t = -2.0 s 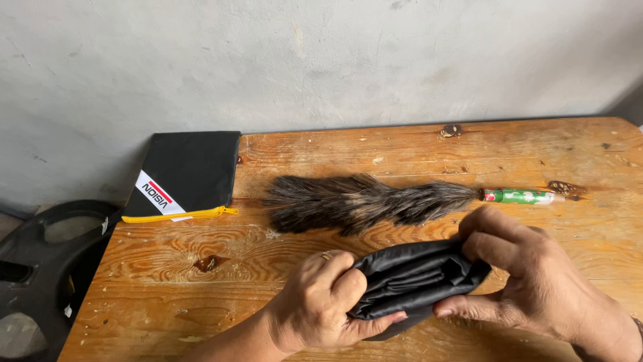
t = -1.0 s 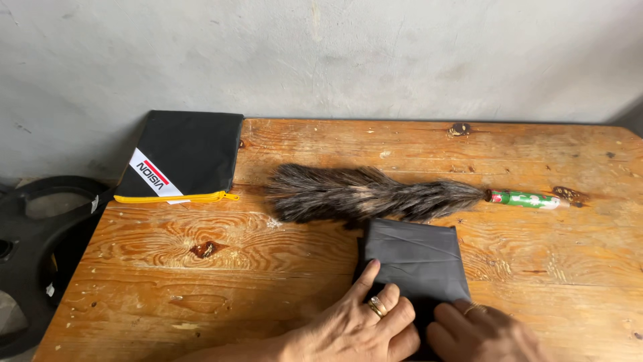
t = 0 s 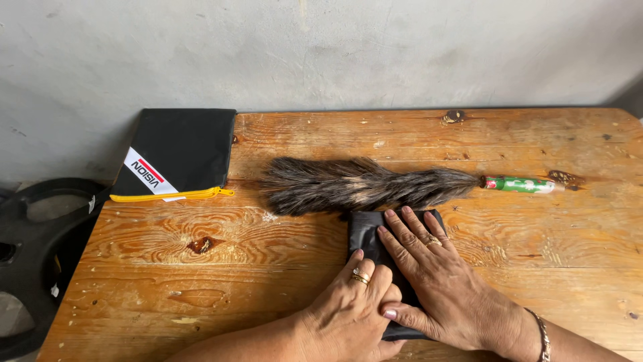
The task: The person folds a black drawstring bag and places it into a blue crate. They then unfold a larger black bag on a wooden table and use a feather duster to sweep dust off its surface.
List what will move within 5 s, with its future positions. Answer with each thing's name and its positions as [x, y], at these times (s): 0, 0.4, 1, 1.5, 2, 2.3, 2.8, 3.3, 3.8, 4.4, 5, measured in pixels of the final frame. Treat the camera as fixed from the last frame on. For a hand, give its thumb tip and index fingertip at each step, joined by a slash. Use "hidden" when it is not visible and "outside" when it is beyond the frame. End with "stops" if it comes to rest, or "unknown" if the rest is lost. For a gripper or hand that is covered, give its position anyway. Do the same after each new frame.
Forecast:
folded black fabric bag: [398, 274] [401, 275] [394, 278] [420, 282] [410, 268] [412, 254] [418, 236] [419, 238] [416, 237] [421, 234] [409, 249]
left hand: [404, 348]/[387, 305] [392, 334]/[382, 307] [399, 269]/[391, 255] [380, 343]/[362, 265] [371, 327]/[356, 245] [351, 313]/[321, 241] [374, 283]/[348, 236] [380, 282]/[378, 254] [377, 284]/[373, 258] [386, 278]/[333, 236] [375, 297]/[339, 206]
right hand: [387, 317]/[379, 238] [387, 324]/[383, 235] [382, 339]/[381, 240] [475, 330]/[446, 221] [430, 318]/[412, 235] [431, 289]/[415, 235] [426, 266]/[420, 219] [421, 268]/[416, 221] [427, 270]/[427, 211] [433, 267]/[419, 217] [428, 290]/[414, 224]

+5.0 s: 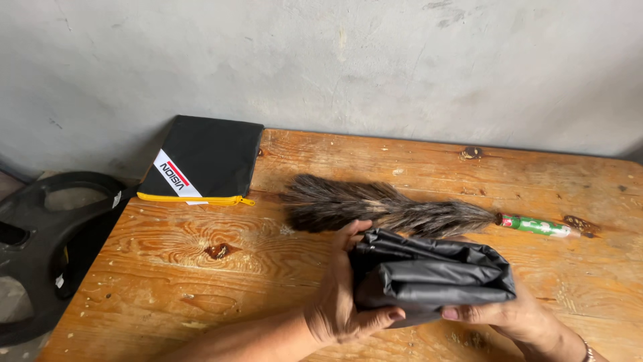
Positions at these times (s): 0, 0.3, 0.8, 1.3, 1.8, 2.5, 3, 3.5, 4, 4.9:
folded black fabric bag: [430, 278] [435, 266] [409, 300] [417, 302] [421, 287] [427, 273] [459, 318] [425, 325] [431, 323] [418, 302]
left hand: [398, 321]/[365, 228] [430, 316]/[390, 230] [407, 350]/[408, 258] [399, 322]/[403, 304] [422, 321]/[402, 299] [416, 311]/[392, 283] [432, 328]/[385, 310] [418, 313]/[381, 256] [407, 329]/[386, 266] [408, 318]/[355, 256]
right hand: [445, 322]/[433, 254] [469, 328]/[490, 205] [415, 350]/[396, 319] [447, 329]/[420, 302] [430, 316]/[420, 280] [446, 307]/[436, 267] [480, 301]/[472, 253] [404, 280]/[420, 287] [406, 346]/[392, 304] [424, 311]/[420, 253]

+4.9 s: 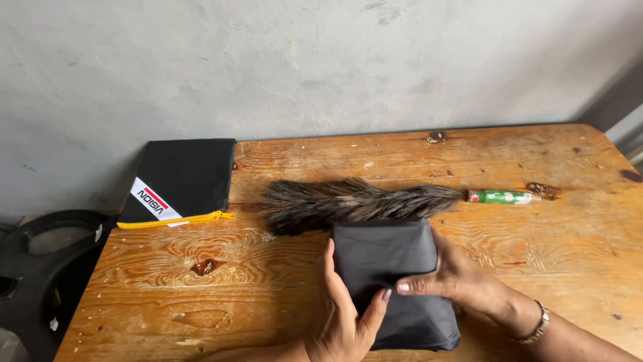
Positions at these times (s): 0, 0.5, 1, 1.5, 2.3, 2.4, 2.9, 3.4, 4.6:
folded black fabric bag: [394, 284] [419, 272] [414, 258] [416, 256] [403, 256] [400, 259] [395, 253] [376, 231] [384, 287]
left hand: [386, 300]/[330, 250] [380, 318]/[315, 248] [392, 312]/[329, 223] [387, 311]/[361, 230] [370, 293]/[352, 251] [366, 285]/[350, 252] [377, 283]/[365, 253] [377, 256]/[350, 220] [354, 272]/[332, 237]
right hand: [398, 292]/[392, 238] [434, 322]/[428, 242] [432, 307]/[406, 234] [443, 300]/[417, 244] [400, 307]/[379, 262] [393, 304]/[375, 256] [385, 292]/[382, 235] [375, 285]/[383, 234] [365, 334]/[369, 250]

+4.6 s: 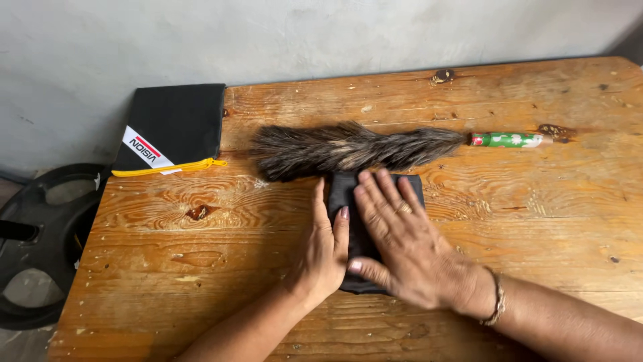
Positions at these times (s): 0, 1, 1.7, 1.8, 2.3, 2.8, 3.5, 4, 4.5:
folded black fabric bag: [375, 231] [380, 239] [376, 238] [376, 238] [371, 240] [371, 240] [389, 254] [401, 253] [395, 268]
black VISION pouch with yellow zipper: [172, 129] [172, 129] [172, 129] [172, 129] [172, 129] [151, 169] [249, 219] [236, 234] [236, 234]
left hand: [344, 217]/[324, 184] [390, 256]/[364, 187] [406, 279]/[375, 193] [406, 281]/[374, 192] [283, 182]/[288, 168] [206, 183]/[211, 180] [316, 181]/[307, 193] [339, 202]/[322, 234] [380, 288]/[345, 238]
right hand: [351, 274]/[357, 194] [364, 267]/[354, 199] [371, 250]/[357, 200] [377, 249]/[357, 200] [378, 249]/[359, 202] [381, 246]/[358, 201] [401, 265]/[361, 224] [417, 258]/[398, 170] [408, 279]/[379, 183]

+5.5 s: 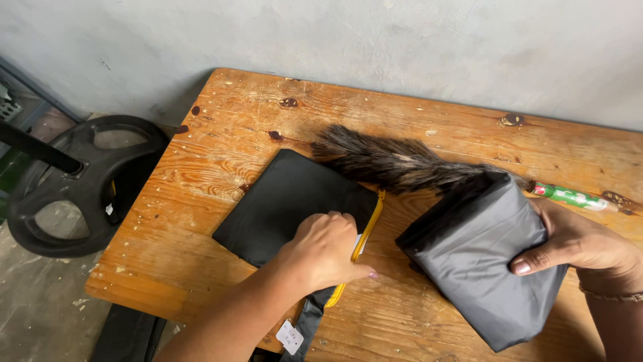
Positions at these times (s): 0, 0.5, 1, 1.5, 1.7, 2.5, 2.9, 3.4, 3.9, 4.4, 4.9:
folded black fabric bag: [487, 259] [468, 290] [440, 298] [450, 298] [453, 298] [451, 273] [453, 269] [463, 251] [460, 262] [475, 271] [490, 274]
black VISION pouch with yellow zipper: [299, 219] [333, 215] [346, 207] [350, 208] [348, 208] [374, 163] [377, 160] [401, 150] [411, 127] [404, 159] [411, 182]
left hand: [374, 280]/[344, 245] [366, 250]/[361, 248] [412, 242]/[423, 216] [428, 256]/[433, 251] [416, 257]/[418, 260] [355, 259]/[362, 252] [353, 251]/[364, 250] [405, 262]/[383, 252] [401, 231]/[399, 206] [386, 242]/[366, 240] [365, 237]/[378, 202]
right hand: [522, 278]/[482, 233] [500, 315]/[454, 259] [446, 329]/[425, 245] [447, 314]/[438, 201] [450, 310]/[424, 218] [464, 275]/[448, 192] [466, 266]/[451, 188] [471, 246]/[472, 175] [478, 258]/[492, 179] [505, 256]/[478, 184] [532, 257]/[490, 183]

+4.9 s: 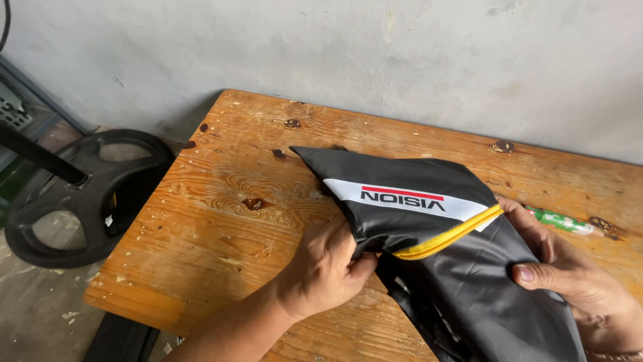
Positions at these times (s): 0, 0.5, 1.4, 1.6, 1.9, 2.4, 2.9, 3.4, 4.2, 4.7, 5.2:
folded black fabric bag: [482, 292] [485, 281] [452, 279] [453, 279] [458, 273] [461, 274] [458, 273] [430, 274] [421, 282] [428, 281] [412, 281]
black VISION pouch with yellow zipper: [407, 199] [422, 186] [403, 184] [401, 184] [399, 178] [401, 174] [403, 184] [364, 191] [363, 198] [359, 203] [361, 198]
left hand: [364, 251]/[377, 218] [373, 251]/[358, 252] [373, 246]/[367, 209] [357, 231]/[363, 229] [363, 229]/[362, 227] [352, 233]/[358, 232] [363, 258]/[363, 250] [361, 259]/[354, 252] [369, 261]/[363, 262] [377, 286]/[362, 284] [378, 256]/[327, 269]
right hand: [520, 275]/[481, 204] [529, 262]/[500, 202] [480, 266]/[464, 206] [482, 266]/[464, 204] [487, 257]/[474, 197] [494, 259]/[474, 199] [486, 255]/[470, 194] [451, 264]/[446, 217] [457, 285]/[406, 260] [431, 272]/[432, 215] [413, 294]/[431, 230]

